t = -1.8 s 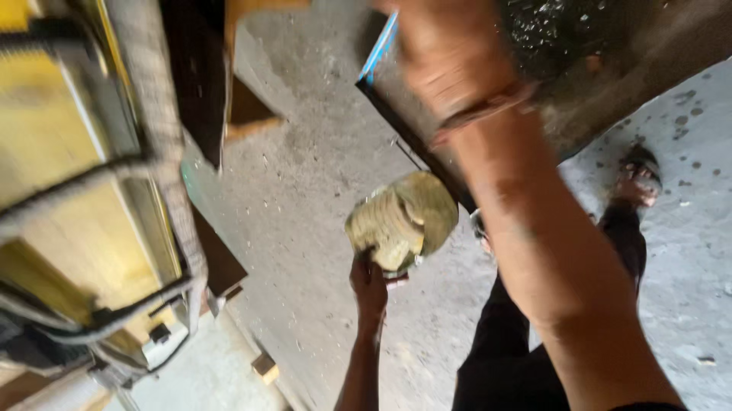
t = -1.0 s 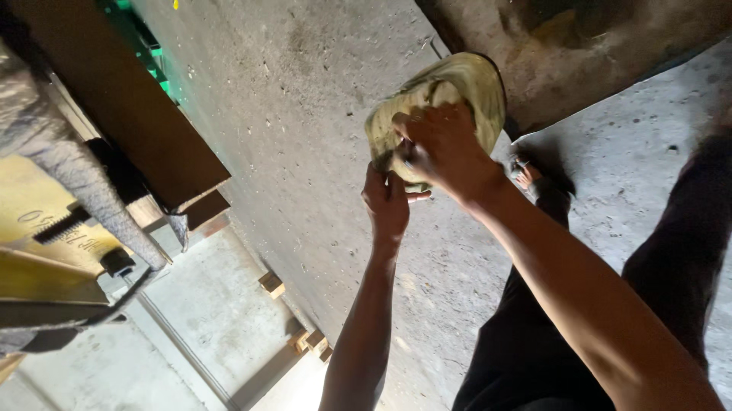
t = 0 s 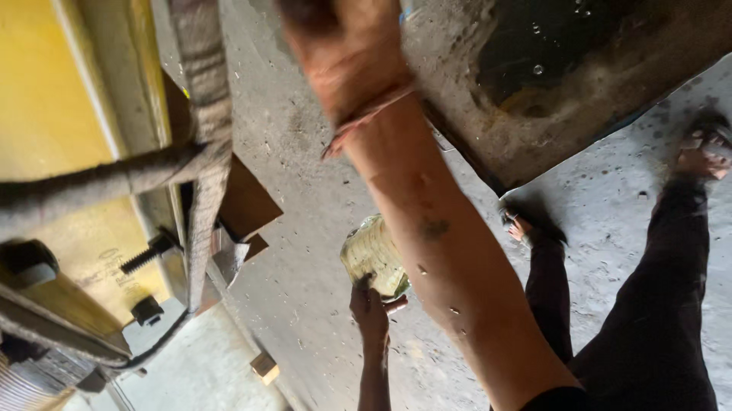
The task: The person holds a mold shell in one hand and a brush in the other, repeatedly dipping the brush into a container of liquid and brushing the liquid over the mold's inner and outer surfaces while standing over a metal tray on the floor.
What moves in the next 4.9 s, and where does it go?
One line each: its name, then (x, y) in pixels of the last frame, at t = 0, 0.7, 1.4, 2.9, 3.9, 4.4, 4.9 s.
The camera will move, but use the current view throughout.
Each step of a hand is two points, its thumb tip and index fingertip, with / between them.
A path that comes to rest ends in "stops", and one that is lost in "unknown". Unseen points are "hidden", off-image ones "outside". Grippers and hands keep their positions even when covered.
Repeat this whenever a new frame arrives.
cut-open clear plastic jug: (373, 258) (397, 233) (442, 238) (340, 246) (338, 253) (343, 246) (369, 243)
black-handled paintbrush: hidden (448, 287) (451, 224) (263, 161) (246, 210) (285, 215) (320, 219)
left hand: (374, 290)/(373, 271) (374, 264)/(361, 244) (410, 268)/(397, 247) (314, 283)/(311, 264) (315, 285)/(311, 266) (325, 277)/(323, 263) (356, 265)/(352, 252)
right hand: outside (430, 280)/(430, 280) (436, 218)/(449, 216) (240, 150)/(236, 152) (246, 212)/(243, 209) (313, 184)/(299, 183) (318, 226)/(325, 217)

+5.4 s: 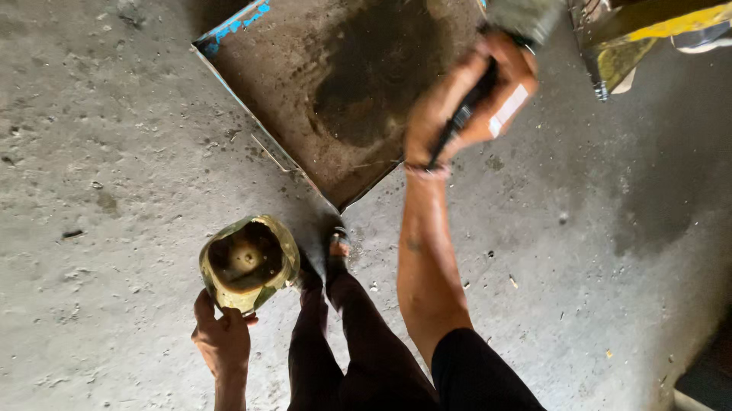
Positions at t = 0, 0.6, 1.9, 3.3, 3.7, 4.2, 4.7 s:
cut-open clear plastic jug: (248, 263) (263, 164) (205, 124) (187, 112) (246, 114) (372, 184) (355, 179)
black-handled paintbrush: (498, 66) (329, 205) hidden (401, 152) (247, 150) (332, 176) (492, 188)
left hand: (228, 306)/(211, 286) (214, 202)/(206, 166) (134, 139)/(153, 92) (114, 104)/(145, 68) (171, 114)/(201, 71) (317, 185)/(339, 148) (324, 194)/(331, 160)
right hand: (478, 59)/(485, 60) (317, 201)/(320, 194) unknown

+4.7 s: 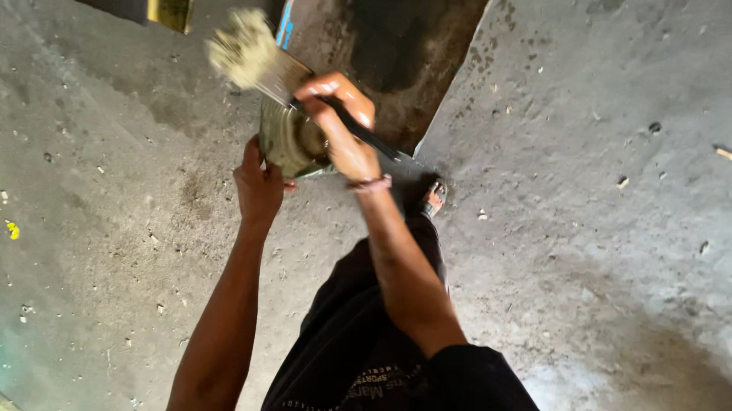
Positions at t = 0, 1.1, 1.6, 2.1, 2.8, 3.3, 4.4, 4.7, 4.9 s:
cut-open clear plastic jug: (297, 137) (267, 206) (268, 203) (266, 197) (270, 195) (262, 199) (322, 117) (368, 90) (346, 96)
black-handled paintbrush: (307, 96) (258, 8) (253, 6) (207, 50) (217, 33) outside (322, 134) (354, 111) (344, 87)
left hand: (273, 160)/(266, 133) (251, 239)/(240, 225) (249, 232)/(239, 218) (250, 229)/(238, 214) (261, 226)/(248, 214) (254, 231)/(241, 219) (309, 166)/(289, 142) (337, 135)/(317, 109) (329, 146)/(309, 122)
right hand: (308, 96)/(301, 94) outside/(248, 3) outside (205, 73)/(204, 58) (215, 52)/(205, 33) (158, 17)/outside (314, 151)/(309, 137) (353, 130)/(356, 114) (324, 104)/(328, 93)

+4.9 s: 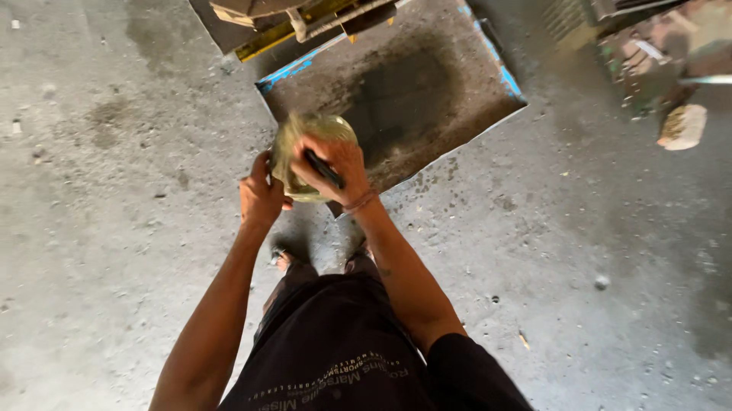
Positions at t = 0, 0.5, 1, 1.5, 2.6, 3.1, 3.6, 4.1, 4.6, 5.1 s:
cut-open clear plastic jug: (311, 156) (252, 181) (265, 191) (266, 182) (283, 165) (292, 159) (358, 146) (356, 129) (394, 131) (357, 132)
black-handled paintbrush: (313, 158) (252, 82) (333, 36) (356, 6) (372, 5) (372, 90) (331, 157) (374, 122) (379, 135) (421, 4)
left hand: (275, 181)/(271, 154) (228, 203)/(218, 180) (232, 215)/(223, 193) (240, 201)/(228, 187) (253, 185)/(244, 165) (259, 180)/(251, 152) (319, 161)/(315, 129) (334, 153)/(333, 119) (366, 140)/(364, 111) (324, 153)/(320, 121)
right hand: (292, 158)/(300, 153) (239, 80)/(249, 71) (344, 10)/(345, 13) outside outside (364, 85)/(366, 84) (305, 167)/(309, 167) (362, 132)/(364, 127) (365, 138)/(372, 133) outside

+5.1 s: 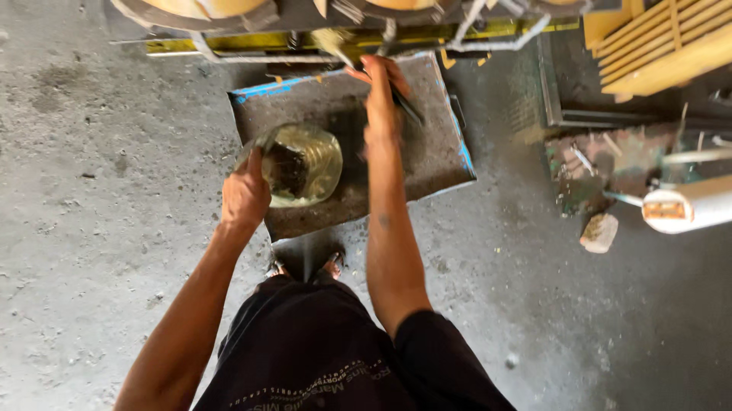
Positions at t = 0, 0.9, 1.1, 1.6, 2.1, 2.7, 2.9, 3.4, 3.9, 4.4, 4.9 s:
cut-open clear plastic jug: (293, 166) (251, 187) (244, 190) (221, 193) (228, 198) (241, 193) (251, 184) (330, 179) (356, 159) (328, 170) (336, 163)
black-handled paintbrush: (366, 72) (326, 76) (343, 64) (356, 54) (327, 65) (362, 57) (367, 68) (325, 176) (445, 69) (436, 42) (422, 59)
left hand: (256, 177)/(258, 146) (210, 204)/(207, 174) (201, 207)/(204, 181) (182, 209)/(183, 185) (187, 208)/(189, 181) (199, 203)/(199, 175) (212, 194)/(212, 164) (302, 186)/(313, 160) (324, 173)/(323, 141) (294, 190)/(286, 158) (297, 179)/(295, 148)
right hand: (369, 64)/(366, 62) (329, 61)/(337, 61) (342, 51)/(349, 47) (362, 30)/(364, 30) (321, 54)/(319, 52) (360, 40)/(362, 42) (364, 48)/(367, 47) (301, 172)/(312, 170) (455, 68)/(444, 66) (432, 25)/(426, 30) (425, 44)/(424, 52)

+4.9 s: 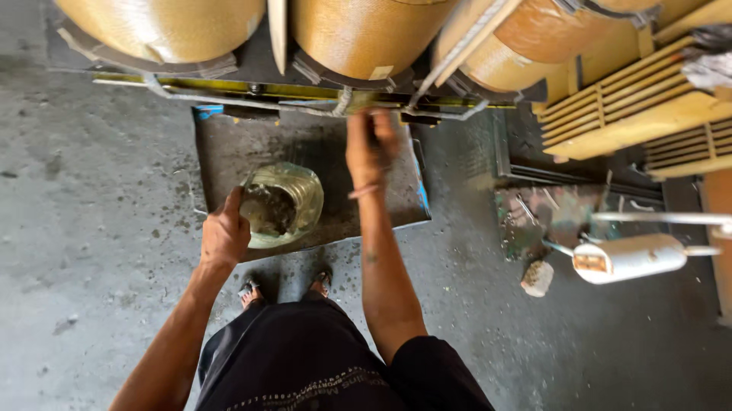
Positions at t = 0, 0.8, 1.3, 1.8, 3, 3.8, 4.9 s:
cut-open clear plastic jug: (280, 205) (261, 209) (268, 209) (321, 213) (318, 208) (332, 205) (373, 203)
black-handled paintbrush: (368, 123) (353, 124) (365, 130) (320, 208) (410, 107) (444, 117) (438, 126)
left hand: (238, 218)/(238, 187) (216, 218)/(220, 189) (227, 215)/(232, 186) (298, 219)/(311, 194) (286, 227)/(281, 198) (305, 216)/(303, 186) (350, 210)/(355, 182)
right hand: (371, 111)/(371, 117) (359, 112)/(359, 113) (364, 120)/(368, 121) (301, 207)/(310, 206) (421, 85)/(402, 92) (450, 102)/(446, 105) (420, 124)/(425, 123)

